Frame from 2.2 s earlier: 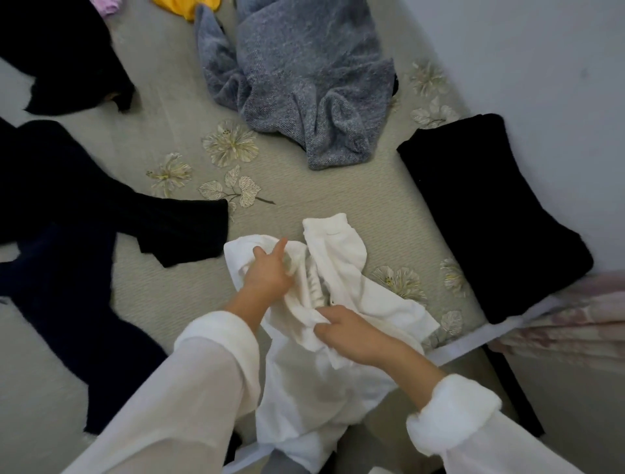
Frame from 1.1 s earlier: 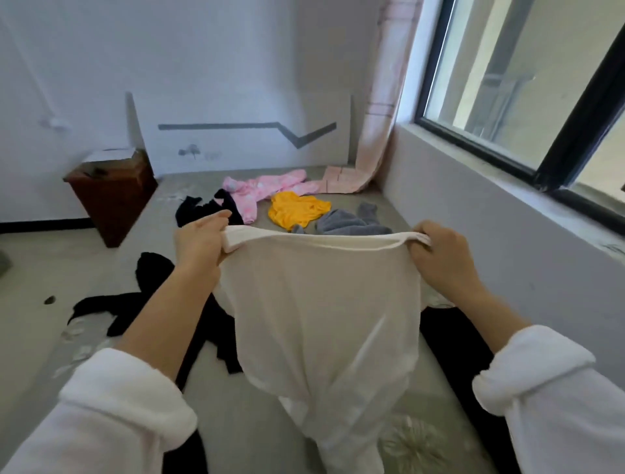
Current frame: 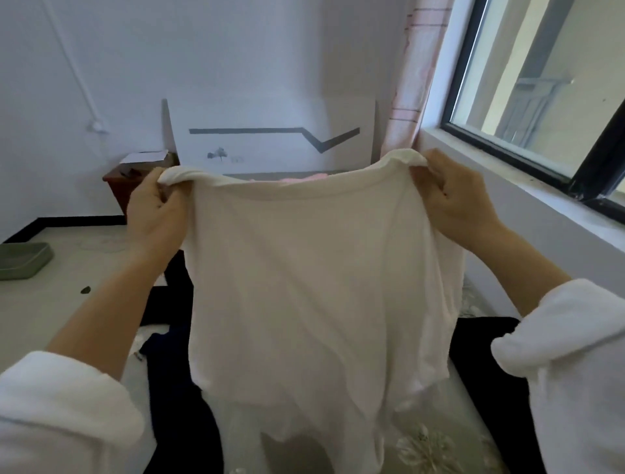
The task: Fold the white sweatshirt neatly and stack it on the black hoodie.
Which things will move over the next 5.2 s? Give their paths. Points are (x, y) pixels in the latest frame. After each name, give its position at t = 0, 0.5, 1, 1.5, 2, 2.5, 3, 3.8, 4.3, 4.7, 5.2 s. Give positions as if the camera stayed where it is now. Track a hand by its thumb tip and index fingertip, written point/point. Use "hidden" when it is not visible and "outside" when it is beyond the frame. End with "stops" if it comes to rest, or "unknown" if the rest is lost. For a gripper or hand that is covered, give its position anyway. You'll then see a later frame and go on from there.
white sweatshirt: (312, 293) (290, 328) (294, 213) (293, 281) (302, 383) (308, 392) (306, 392) (312, 384) (314, 372) (314, 359) (300, 367)
left hand: (183, 178)/(192, 191) (198, 265)/(178, 262) (185, 148)/(192, 139) (183, 290)/(195, 277) (205, 453)/(198, 446) outside outside (284, 401)/(280, 381) (293, 358)/(290, 345) (295, 357)/(292, 344) (289, 348)/(291, 343)
right hand: (411, 166)/(408, 182) (417, 242)/(432, 237) (418, 154)/(406, 162) (402, 283)/(390, 271) (398, 456)/(392, 449) outside outside (335, 394)/(337, 384) (356, 309)/(358, 304) (358, 287)/(355, 284) (323, 332)/(326, 319)

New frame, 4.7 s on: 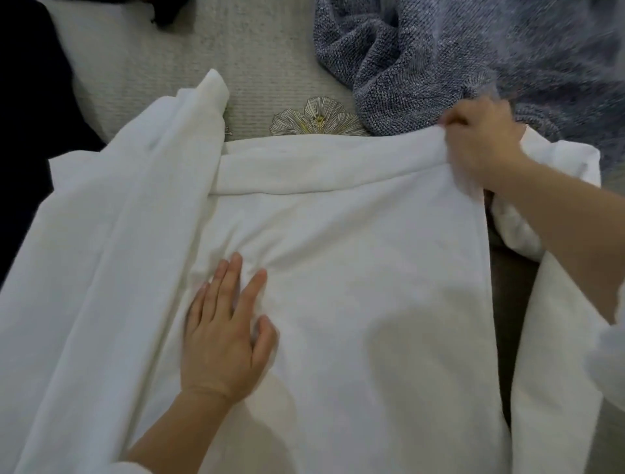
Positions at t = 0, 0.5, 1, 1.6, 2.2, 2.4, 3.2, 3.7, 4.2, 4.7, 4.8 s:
white sweatshirt: (312, 327) (275, 345) (265, 328) (268, 307) (257, 301) (259, 291) (244, 347) (222, 405) outside outside outside
left hand: (262, 316)/(256, 270) (247, 296)/(255, 269) outside (63, 168)/(50, 189) (36, 102)/(38, 110) (13, 80)/(18, 81) (38, 381)/outside outside outside outside outside
right hand: (463, 124)/(447, 113) (339, 244)/(349, 206) (332, 236)/(349, 196) (445, 146)/(450, 151) (452, 155)/(446, 154) (474, 128)/(479, 117) (141, 456)/(161, 384) outside outside outside outside/(11, 468)

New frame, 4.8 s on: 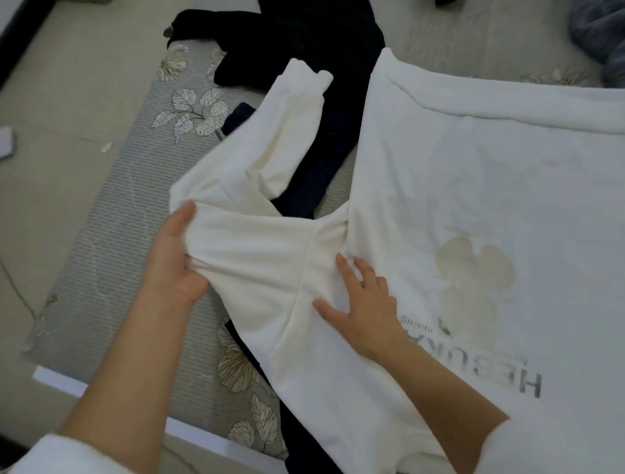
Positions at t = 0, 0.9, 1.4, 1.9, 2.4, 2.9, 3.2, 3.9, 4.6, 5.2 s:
white sweatshirt: (459, 269) (464, 262) (467, 267) (488, 270) (497, 272) (484, 273) (488, 274) (489, 283) (566, 299) (533, 290)
left hand: (200, 201)/(220, 203) (353, 326)/(367, 273) (319, 346)/(350, 295) (324, 348)/(362, 288) (387, 331)/(367, 295) (383, 293)/(362, 249) (370, 252)/(337, 216) outside outside (617, 295)/(609, 307)
right hand: (314, 298)/(339, 250) (469, 280)/(460, 270) (450, 150)/(475, 154) (503, 174)/(478, 179) (592, 244)/(582, 239) (606, 252)/outside (478, 297)/(532, 257) outside outside outside

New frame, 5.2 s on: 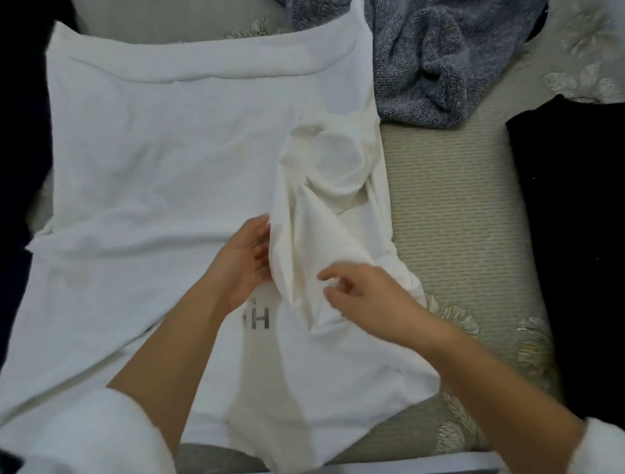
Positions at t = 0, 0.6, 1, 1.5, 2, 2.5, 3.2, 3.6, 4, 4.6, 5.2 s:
white sweatshirt: (220, 235) (217, 225) (224, 219) (226, 227) (209, 229) (213, 240) (235, 237) (235, 237) (235, 237) (221, 248) (215, 317)
left hand: (272, 218)/(293, 229) (217, 180)/(244, 202) (207, 78)/(221, 61) (167, 150)/(163, 133) (314, 322)/(317, 327) (394, 444)/(411, 405) (205, 236)/(192, 200) (189, 253)/(167, 214) (133, 377)/(113, 326) (104, 455)/(123, 410) outside
right hand: (324, 286)/(313, 271) (325, 281)/(325, 258) (326, 280)/(332, 243) (295, 290)/(306, 245) (397, 252)/(384, 237) (421, 264)/(416, 243) (273, 282)/(278, 237) (263, 302)/(264, 259) (288, 361)/(292, 315) (315, 446)/(293, 417) outside

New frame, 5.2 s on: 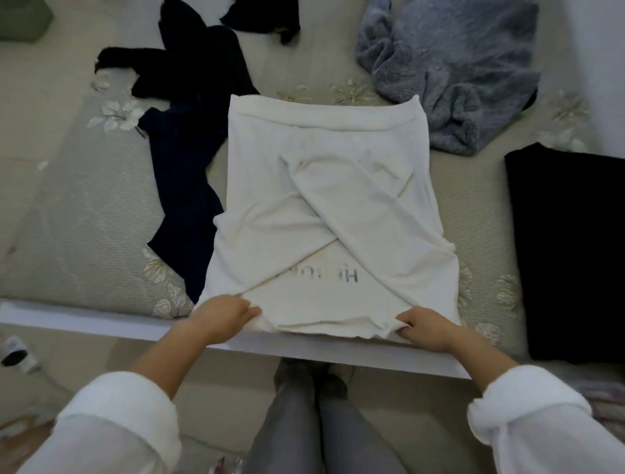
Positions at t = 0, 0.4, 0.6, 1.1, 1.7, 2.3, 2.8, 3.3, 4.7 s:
white sweatshirt: (330, 220) (338, 245) (335, 227) (324, 181) (329, 176) (329, 176) (334, 176) (305, 157) (291, 199)
left hand: (259, 304)/(243, 319) (255, 352)/(241, 339) (249, 255)/(239, 262) (253, 137)/(246, 146) (306, 168)/(301, 155) (360, 215)/(348, 200) (362, 215)/(348, 189) (304, 183)/(310, 182) (265, 225)/(248, 230)
right hand: (400, 329)/(403, 337) (411, 313)/(433, 318) (416, 256)/(426, 268) (397, 134)/(404, 143) (370, 167)/(374, 154) (410, 188)/(417, 169) (430, 197)/(432, 207) (351, 156)/(348, 166) (326, 234)/(336, 237)

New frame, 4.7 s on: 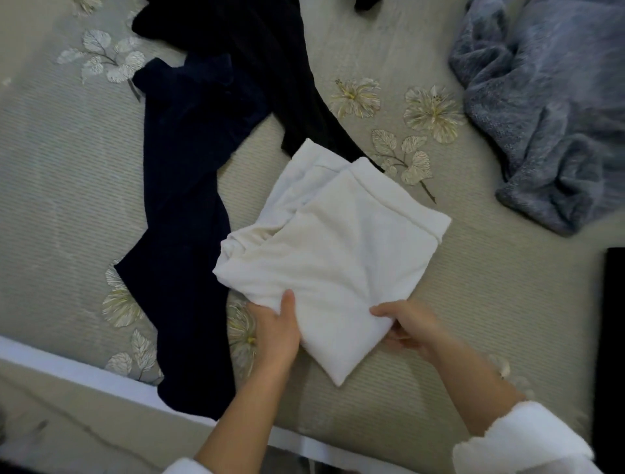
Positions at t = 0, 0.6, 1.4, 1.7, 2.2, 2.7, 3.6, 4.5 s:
white sweatshirt: (334, 256) (354, 339) (346, 314) (337, 312) (343, 310) (377, 375) outside outside
left hand: (290, 288)/(263, 280) (295, 299)/(242, 258) (272, 241)/(266, 270) (259, 249)/(244, 258) (254, 267)/(252, 281) (286, 311)/(284, 305) outside outside
right hand: (370, 315)/(381, 319) (399, 290)/(404, 266) (366, 230)/(376, 234) (350, 226)/(361, 200) (385, 240)/(403, 228) (439, 346)/(439, 330) outside outside

